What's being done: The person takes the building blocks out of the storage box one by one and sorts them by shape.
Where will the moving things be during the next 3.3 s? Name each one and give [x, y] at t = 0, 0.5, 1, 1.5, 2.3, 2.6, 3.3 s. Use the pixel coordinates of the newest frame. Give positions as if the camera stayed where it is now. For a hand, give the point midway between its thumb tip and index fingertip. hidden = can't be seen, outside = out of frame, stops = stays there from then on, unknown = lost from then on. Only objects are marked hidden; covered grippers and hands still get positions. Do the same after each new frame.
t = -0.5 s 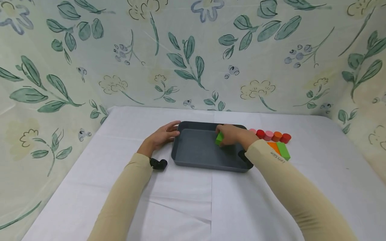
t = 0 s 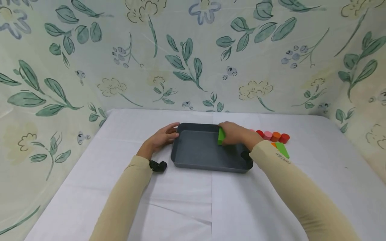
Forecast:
green rectangular block: [222, 137] [233, 134] [251, 133] [273, 138] [299, 153] [294, 153] [291, 152]
right hand: [223, 136] [234, 133] [253, 133] [274, 139] [302, 153] [297, 154] [296, 153]

